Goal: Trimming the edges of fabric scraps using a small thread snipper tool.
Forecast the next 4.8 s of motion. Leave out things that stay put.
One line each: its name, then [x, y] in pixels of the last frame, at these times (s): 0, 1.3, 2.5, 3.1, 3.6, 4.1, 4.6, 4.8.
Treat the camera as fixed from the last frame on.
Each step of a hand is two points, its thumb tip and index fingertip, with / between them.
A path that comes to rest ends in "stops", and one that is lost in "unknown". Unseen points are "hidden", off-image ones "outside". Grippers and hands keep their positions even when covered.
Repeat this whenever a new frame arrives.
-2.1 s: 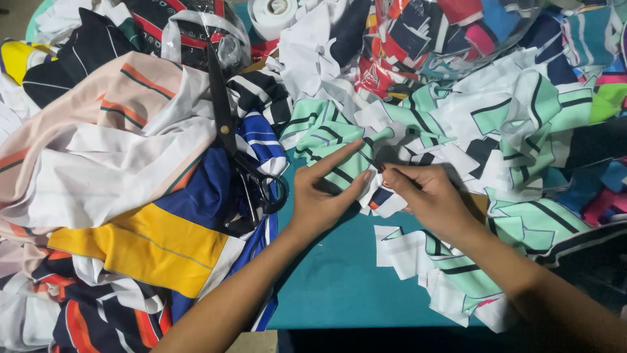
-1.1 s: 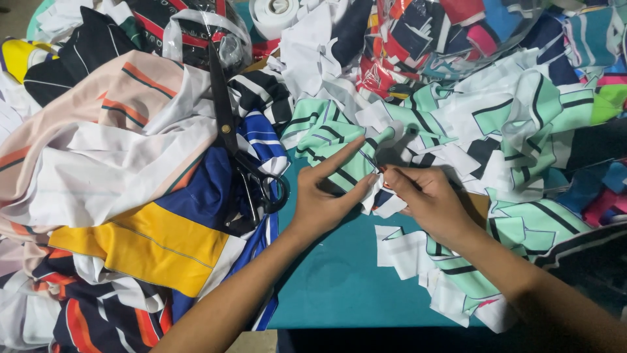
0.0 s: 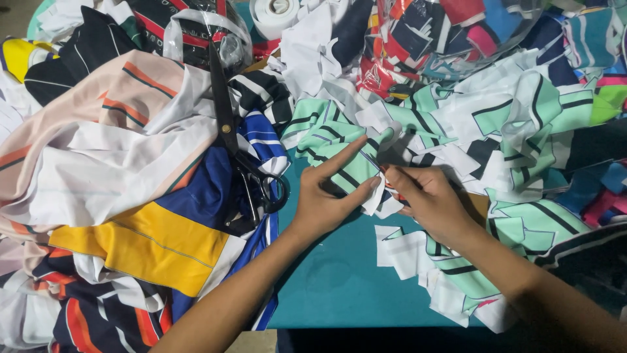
left hand: [377, 182]/[366, 139] [376, 186]/[363, 137] [369, 176]/[362, 138] [366, 171]/[361, 138] [367, 173]/[363, 139] [371, 176]/[365, 138] stops
right hand: [390, 170]/[373, 173] [384, 170]/[378, 196] [387, 171]/[376, 187] [384, 171]/[371, 178] [384, 170]/[371, 182] [384, 170]/[370, 179] [382, 171]/[371, 187] [382, 169]/[377, 192]

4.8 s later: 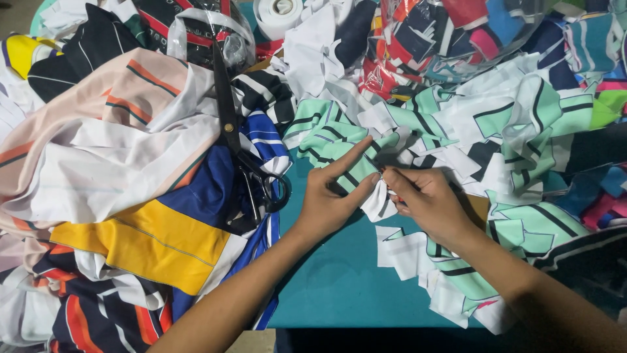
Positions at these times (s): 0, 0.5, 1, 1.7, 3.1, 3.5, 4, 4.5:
left hand: [377, 176]/[370, 132] [364, 161]/[354, 121] [371, 171]/[360, 125] [375, 176]/[362, 129] stops
right hand: [385, 170]/[379, 193] [388, 168]/[389, 198] [386, 167]/[391, 200] stops

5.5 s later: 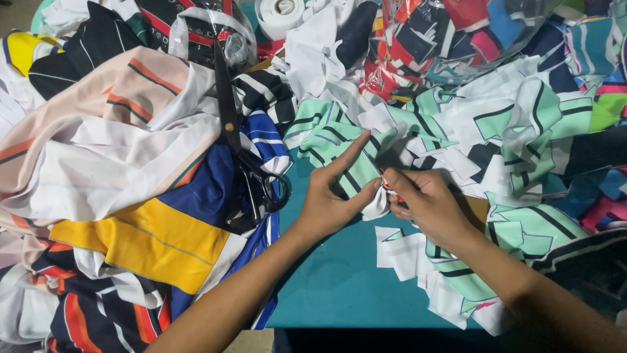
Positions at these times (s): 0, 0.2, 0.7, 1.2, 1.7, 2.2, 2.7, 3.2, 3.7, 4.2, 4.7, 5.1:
orange and white thread snipper: [384, 179] [384, 177] [407, 166] [427, 158] [426, 157] [444, 152] [446, 150] [425, 167] [419, 163] [414, 169] [421, 161] [441, 144]
mint green fabric scrap with black stripes: [346, 156] [343, 154] [344, 152] [358, 161] [362, 160] [378, 161] [371, 159] [372, 190] [363, 188] [357, 191] [361, 174] [367, 156]
left hand: [378, 181]/[365, 128] [369, 171]/[357, 127] [374, 173]/[381, 147] [377, 195]/[394, 155] [386, 204]/[399, 151] [352, 157]/[363, 139] [314, 159]/[338, 137] [369, 176]/[379, 143] [366, 168]/[361, 166] [368, 174]/[376, 164] [378, 181]/[378, 144] [405, 241]/[381, 232]
right hand: [387, 169]/[389, 200] [389, 167]/[391, 197] [382, 172]/[397, 191] [393, 167]/[403, 176] [400, 165]/[406, 176] [439, 160]/[435, 159] [433, 156]/[433, 160] [411, 180]/[411, 181] [394, 173]/[395, 173] [384, 178]/[386, 174] [397, 165]/[395, 166] [423, 154]/[417, 159]

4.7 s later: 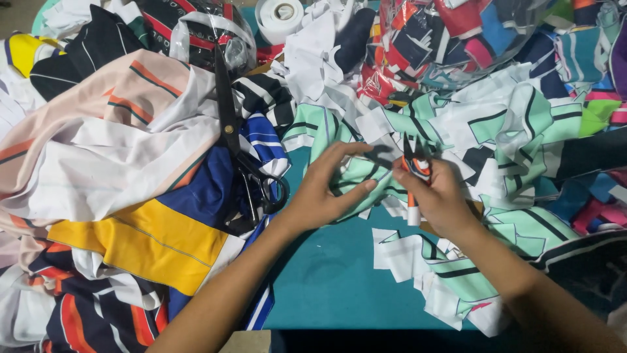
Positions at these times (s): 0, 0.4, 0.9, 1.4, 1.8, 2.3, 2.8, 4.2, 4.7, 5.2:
orange and white thread snipper: [417, 164] [436, 148] [411, 165] [425, 170] [413, 167] [416, 162] [425, 161] [383, 171] [384, 177] [384, 180]
mint green fabric scrap with black stripes: [359, 176] [365, 159] [343, 155] [344, 158] [341, 157] [341, 158] [342, 144] [335, 156] [342, 159] [344, 160]
left hand: [375, 184]/[375, 147] [401, 242]/[379, 234] [347, 154]/[338, 137] [354, 164]/[363, 161] [368, 172]/[361, 158] [353, 165]/[347, 155] [326, 157]/[298, 133] [361, 168]/[355, 139] [369, 172]/[362, 136] [373, 173]/[365, 134]
right hand: [394, 168]/[391, 169] [419, 158]/[413, 162] [392, 181]/[394, 191] [393, 179]/[398, 176] [392, 172]/[389, 177] [400, 164]/[386, 165] [418, 166]/[387, 135] [390, 171]/[373, 158] [387, 174]/[374, 162] [386, 175]/[376, 165]

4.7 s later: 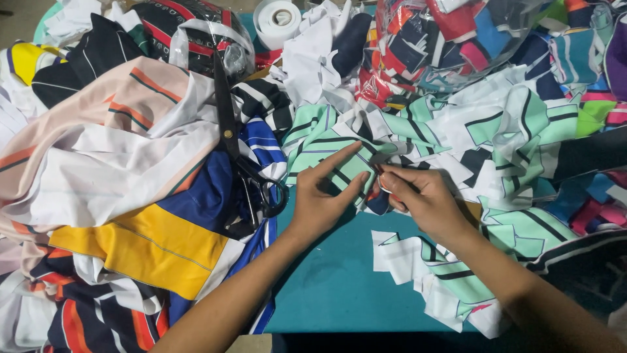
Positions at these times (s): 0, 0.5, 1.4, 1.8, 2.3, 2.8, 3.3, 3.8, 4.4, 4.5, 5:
left hand: [367, 174]/[359, 139] [371, 175]/[362, 137] [372, 178]/[361, 137] [371, 180]/[360, 137] [372, 182]/[361, 137] [373, 182]/[361, 135] [375, 185]/[363, 136] [372, 186]/[360, 135] stops
right hand: [385, 176]/[373, 164] [385, 177]/[374, 167] [385, 178]/[373, 169] [383, 177]/[372, 169] [382, 178]/[370, 169] [384, 178]/[371, 172] [384, 179]/[371, 175] stops

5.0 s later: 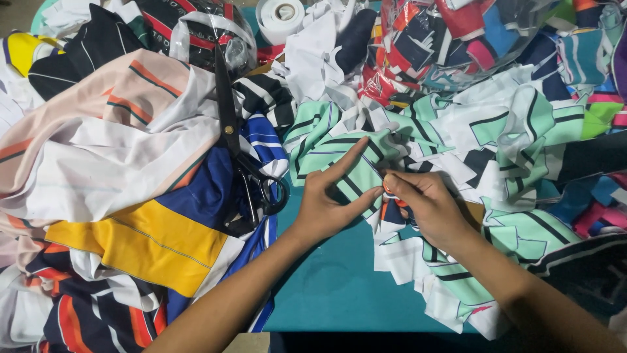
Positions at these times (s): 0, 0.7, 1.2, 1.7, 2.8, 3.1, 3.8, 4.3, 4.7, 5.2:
mint green fabric scrap with black stripes: [347, 162] [341, 151] [339, 152] [339, 153] [346, 162] stops
left hand: [378, 191]/[366, 135] [353, 163]/[356, 144] [359, 167]/[355, 141] [360, 167]/[349, 133] [375, 185]/[365, 135] [375, 187]/[364, 136] [376, 188]/[365, 138] [377, 187]/[365, 138] [377, 187]/[366, 137] [379, 189]/[369, 140]

